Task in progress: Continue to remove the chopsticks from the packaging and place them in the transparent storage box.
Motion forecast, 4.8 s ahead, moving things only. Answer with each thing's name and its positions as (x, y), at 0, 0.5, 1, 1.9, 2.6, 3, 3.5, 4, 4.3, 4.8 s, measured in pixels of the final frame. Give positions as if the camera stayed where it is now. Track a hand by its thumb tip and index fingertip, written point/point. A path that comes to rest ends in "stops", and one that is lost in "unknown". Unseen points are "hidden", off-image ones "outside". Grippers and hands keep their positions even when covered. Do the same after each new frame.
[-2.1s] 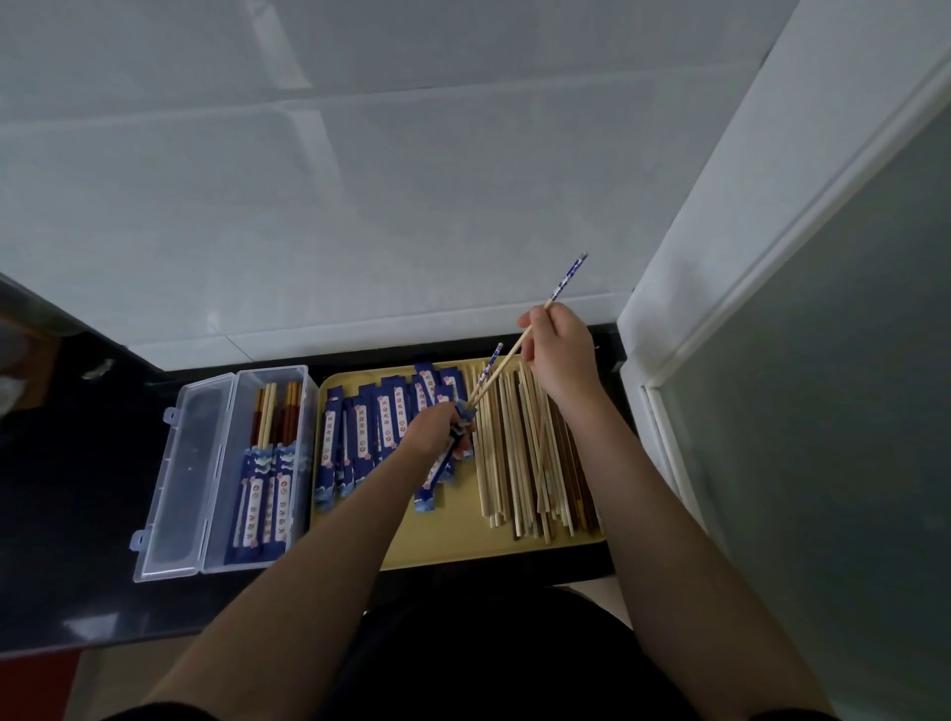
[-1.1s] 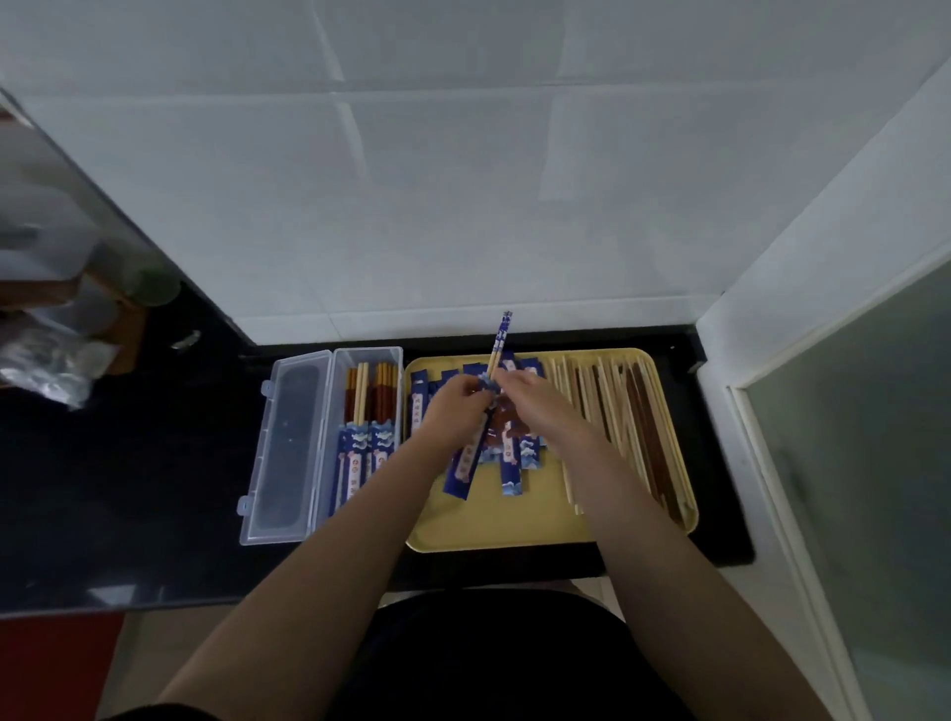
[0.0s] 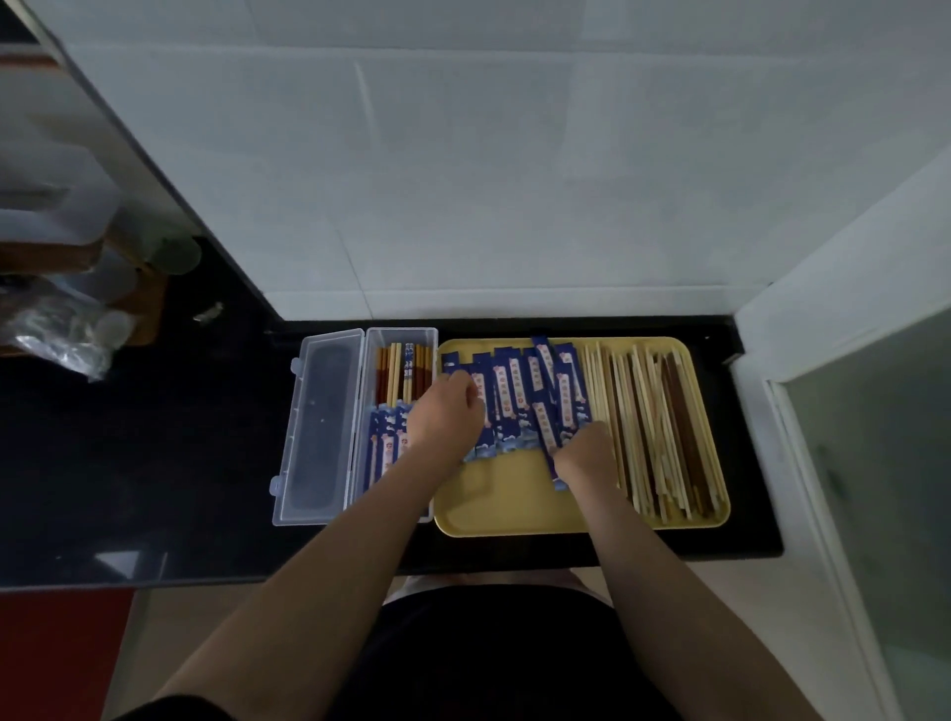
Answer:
blue paper chopstick sleeve: (566, 398) (593, 385) (596, 467) (596, 475) (619, 421) (620, 454) (630, 471) (630, 411) (625, 399) (610, 396)
brown chopstick with silver band: hidden hidden hidden (663, 402) (736, 353) (680, 379) (643, 390) (643, 383) (645, 373) (635, 365)
brown chopstick with silver band: hidden hidden hidden hidden hidden hidden hidden (708, 409) (733, 350) (699, 335)
left hand: (470, 392)/(472, 396) (584, 411)/(603, 370) (633, 415)/(619, 427) (625, 439)/(609, 433) (623, 428)/(617, 411) (659, 420)/(658, 402) (654, 428)/(645, 431) (631, 415)/(635, 427) (621, 402)/(631, 405) (613, 403)/(617, 390)
right hand: (552, 448)/(579, 435) (611, 411)/(612, 415) (689, 437)/(683, 439) (669, 423)/(663, 415) (781, 316)/(757, 323) (698, 373)/(686, 376) (706, 456)/(700, 455) (709, 388)/(691, 378) (760, 316)/(729, 337) (716, 309)/(690, 331)

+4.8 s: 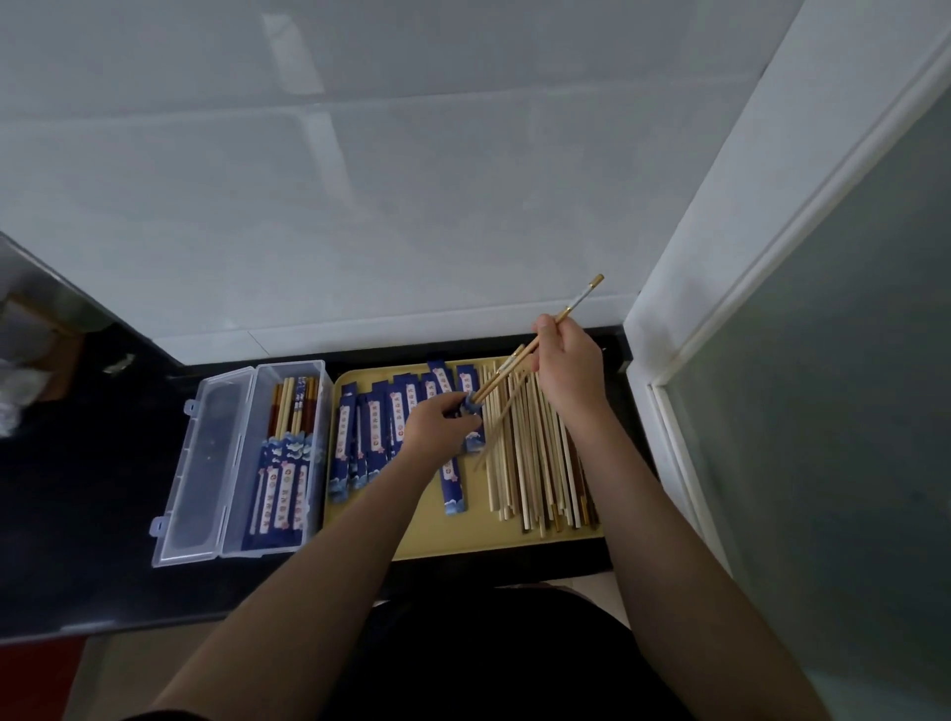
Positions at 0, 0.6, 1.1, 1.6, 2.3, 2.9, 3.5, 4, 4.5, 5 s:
blue paper chopstick sleeve: (468, 409) (351, 460) (283, 509) (277, 502) (267, 493) stops
blue paper chopstick sleeve: (449, 473) (449, 473) (442, 462) (436, 451) (432, 419) (433, 448) (442, 450) (461, 428) (481, 433) (470, 487)
brown chopstick with silver band: (493, 378) (352, 358) (278, 406) (276, 404) hidden hidden hidden hidden hidden hidden
brown chopstick with silver band: (535, 342) (358, 358) (283, 406) (281, 403) hidden hidden hidden hidden hidden hidden
plain wooden chopstick: hidden hidden hidden hidden hidden hidden (505, 420) (547, 335) (505, 372) (477, 414)
left hand: (478, 416)/(481, 403) (368, 392)/(364, 390) (283, 443)/(274, 434) (320, 415)/(322, 415) (445, 421)/(431, 430) (425, 414)/(454, 445) (431, 405)/(461, 436) (443, 417)/(463, 451) (471, 390)/(493, 436) (481, 443)/(486, 463)
right hand: (544, 316)/(530, 339) (415, 374)/(418, 383) (389, 439)/(399, 440) (445, 464)/(467, 438) (496, 399)/(490, 400) (508, 446)/(507, 427) (503, 413)/(498, 419) (569, 304)/(553, 318) (514, 380)/(511, 385) (504, 468)/(502, 470)

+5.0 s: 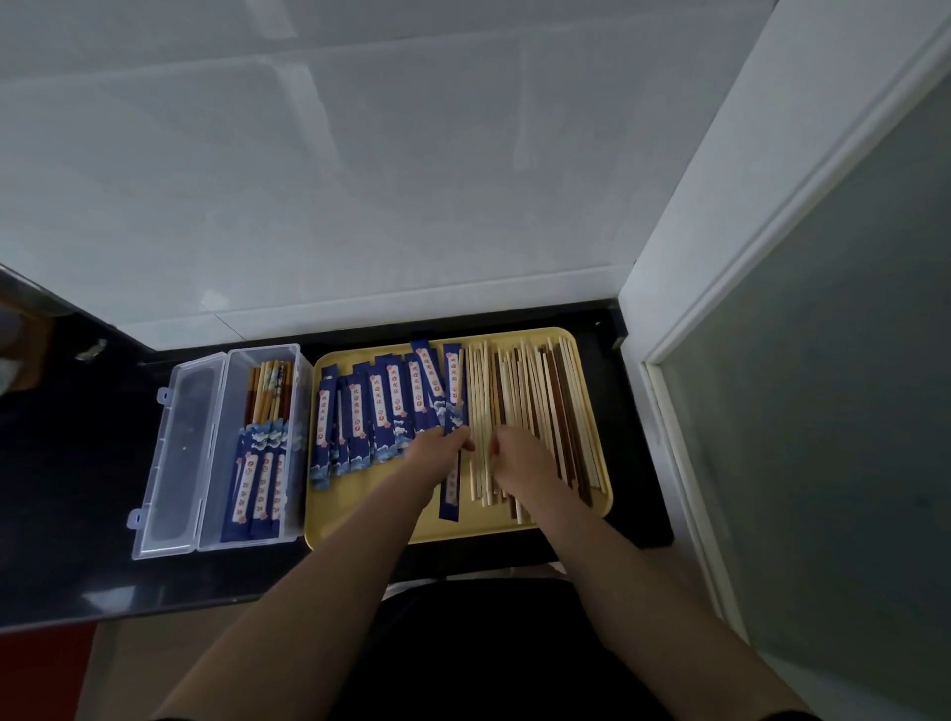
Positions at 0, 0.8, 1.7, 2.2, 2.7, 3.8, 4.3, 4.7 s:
blue paper chopstick sleeve: (452, 476) (448, 479) (455, 475) (456, 468) (425, 455) (405, 457) (347, 456) (266, 484)
plain wooden chopstick: (461, 398) (460, 400) (470, 400) (482, 375) (460, 357) (443, 372) (397, 351) (266, 386)
plain wooden chopstick: hidden (483, 400) (489, 412) (517, 365) (518, 311) (448, 372) (402, 350) (271, 386)
left hand: (466, 428)/(470, 449) (464, 438)/(472, 457) (474, 433)/(481, 455) (481, 425)/(486, 436) (446, 394)/(462, 411) (425, 369)/(441, 406) (385, 380)/(393, 382) (268, 410)/(265, 397)
right hand: (490, 453)/(488, 454) (481, 442)/(482, 447) (484, 451)/(489, 457) (518, 412)/(510, 384) (532, 286)/(515, 303) (465, 314)/(459, 297) (428, 331)/(439, 312) (377, 412)/(382, 413)

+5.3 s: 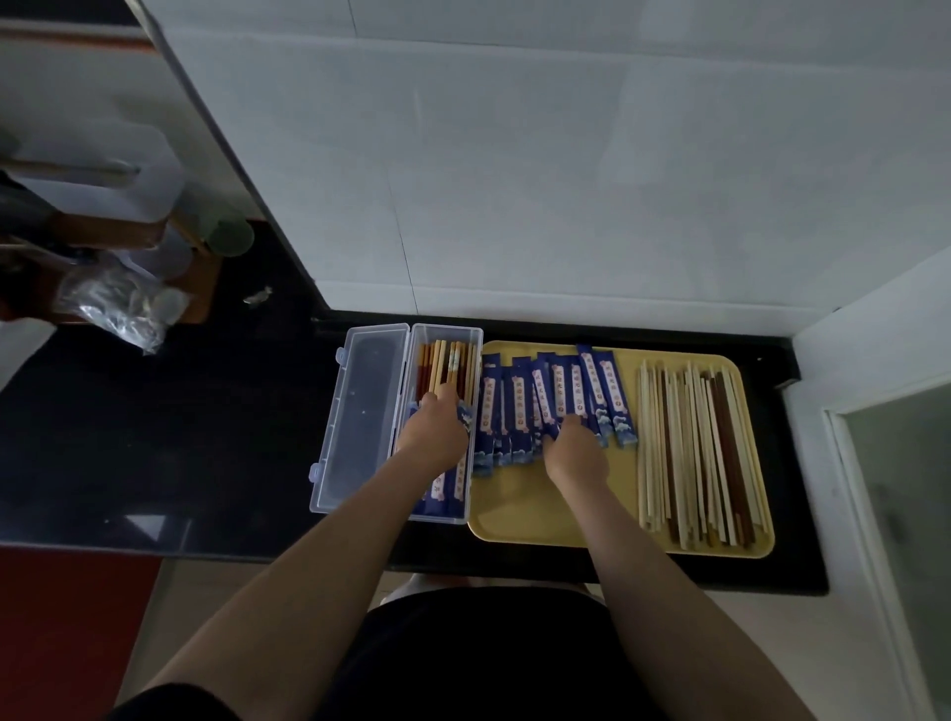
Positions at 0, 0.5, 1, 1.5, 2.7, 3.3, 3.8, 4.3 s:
blue paper chopstick sleeve: (440, 479) (425, 461) stops
blue paper chopstick sleeve: (542, 398) (588, 385) (622, 466) (635, 481) (635, 467) (672, 474) (670, 472) (659, 485)
pale bamboo chopstick: hidden hidden hidden (701, 451) (785, 371) (723, 388) (730, 411) (709, 406)
left hand: (455, 422)/(454, 401) (561, 404)/(570, 379) (664, 437)/(652, 442) (650, 438)/(657, 456) (643, 407)/(660, 448) (689, 419)/(702, 450) (691, 434)/(695, 460) (689, 440)/(696, 457)
right hand: (551, 435)/(568, 421) (607, 420)/(604, 418) (724, 439)/(715, 445) (688, 475)/(697, 480) (802, 353)/(776, 366) (709, 399)/(695, 403) (746, 386)/(739, 386) (729, 388)/(715, 390)

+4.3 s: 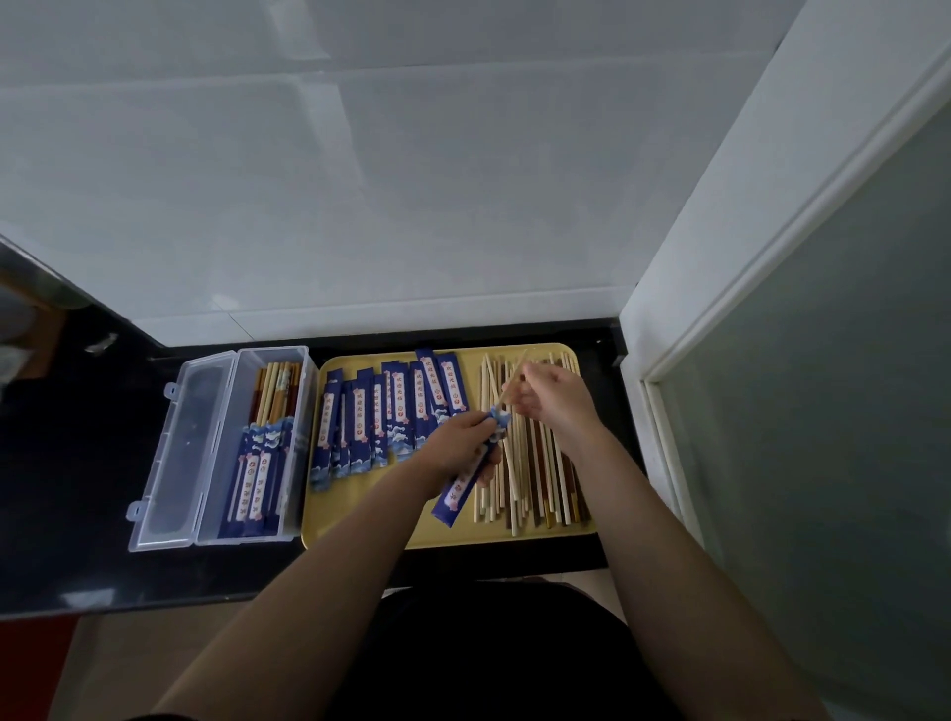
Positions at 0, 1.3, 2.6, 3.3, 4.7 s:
blue paper chopstick sleeve: (467, 473) (447, 458) (376, 461) (253, 501) (251, 480)
pale bamboo chopstick: (507, 389) (473, 370) (421, 364) (264, 388) hidden
pale bamboo chopstick: hidden (535, 331) (426, 364) (269, 387) hidden
left hand: (491, 425)/(500, 440) (464, 403)/(474, 408) (411, 394)/(413, 407) (275, 436)/(269, 419) (455, 430)/(443, 439)
right hand: (524, 369)/(516, 373) (542, 307)/(533, 311) (433, 373)/(419, 389) (392, 435)/(406, 429) (487, 459)/(492, 462)

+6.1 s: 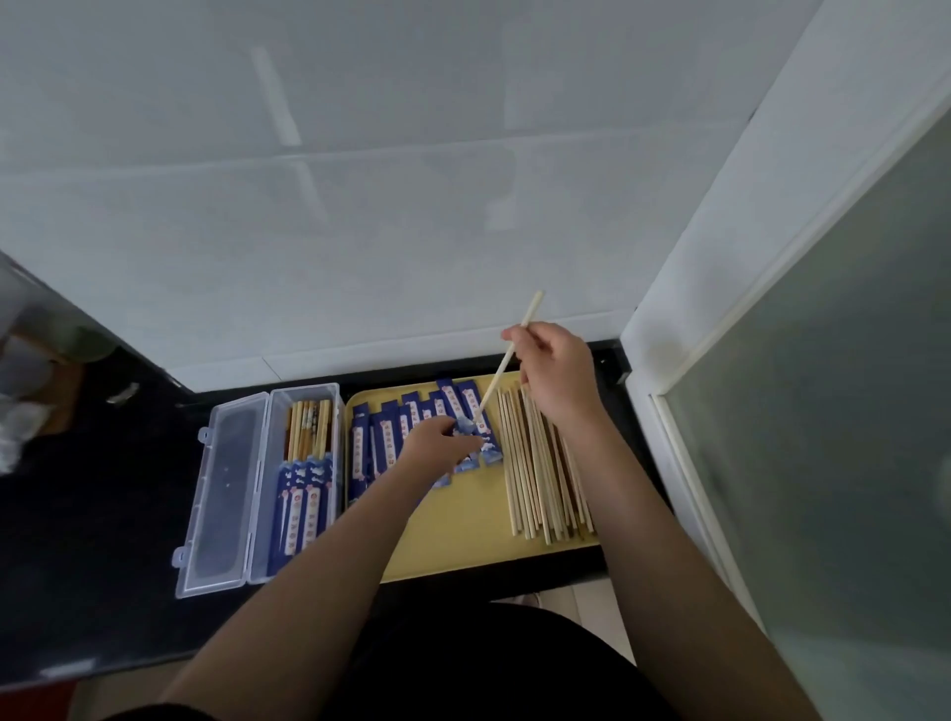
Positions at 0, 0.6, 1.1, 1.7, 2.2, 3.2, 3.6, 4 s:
blue paper chopstick sleeve: (461, 433) (456, 441) (434, 496) (437, 508) (446, 491) (445, 513) stops
pale bamboo chopstick: (508, 355) (530, 364) (489, 410) (454, 425) (464, 404) (466, 430) (465, 435) (466, 438)
pale bamboo chopstick: hidden hidden hidden hidden (521, 403) (535, 438) (525, 442) (528, 442)
left hand: (478, 441)/(465, 445) (465, 452)/(457, 459) (474, 434)/(476, 455) (452, 462)/(458, 466) (460, 444)/(469, 443) (460, 469)/(467, 470) (461, 475)/(468, 475) (461, 477)/(469, 479)
right hand: (517, 331)/(503, 342) (561, 331)/(552, 326) (502, 407)/(496, 411) (510, 483)/(516, 482) (521, 448)/(523, 431) (512, 486)/(519, 477) (514, 488)/(516, 467) (516, 487)/(521, 481)

